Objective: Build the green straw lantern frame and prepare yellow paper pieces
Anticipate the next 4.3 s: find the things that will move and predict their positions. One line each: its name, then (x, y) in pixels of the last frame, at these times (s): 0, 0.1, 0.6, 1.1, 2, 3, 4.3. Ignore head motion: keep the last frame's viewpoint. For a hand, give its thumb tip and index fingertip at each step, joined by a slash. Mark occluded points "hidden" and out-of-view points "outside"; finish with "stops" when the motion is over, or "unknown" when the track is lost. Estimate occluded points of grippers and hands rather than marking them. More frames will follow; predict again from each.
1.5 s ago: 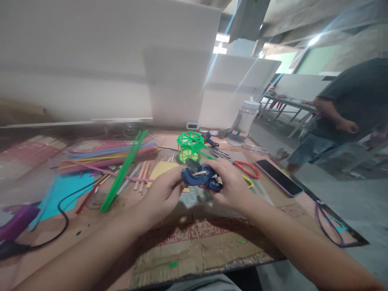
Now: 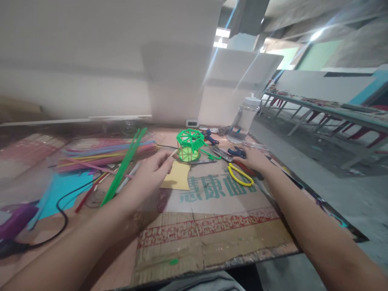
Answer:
dark blue cutting pliers: (238, 153) (238, 152) (245, 157) stops
thin wooden stick: (172, 154) (171, 154) (173, 167) (172, 170) (170, 169) hidden hidden
pencil: (205, 162) (205, 162) (205, 162) (205, 162) (205, 162) (199, 158) (199, 157)
left hand: (174, 159)/(174, 166) (174, 159)/(173, 164) (175, 169)/(176, 173) (174, 169)/(174, 176) (182, 157)/(183, 161) (177, 185)/(181, 178) (180, 178)/(180, 183)
right hand: (233, 157)/(234, 148) (230, 153)/(229, 150) (200, 152)/(197, 153) unknown

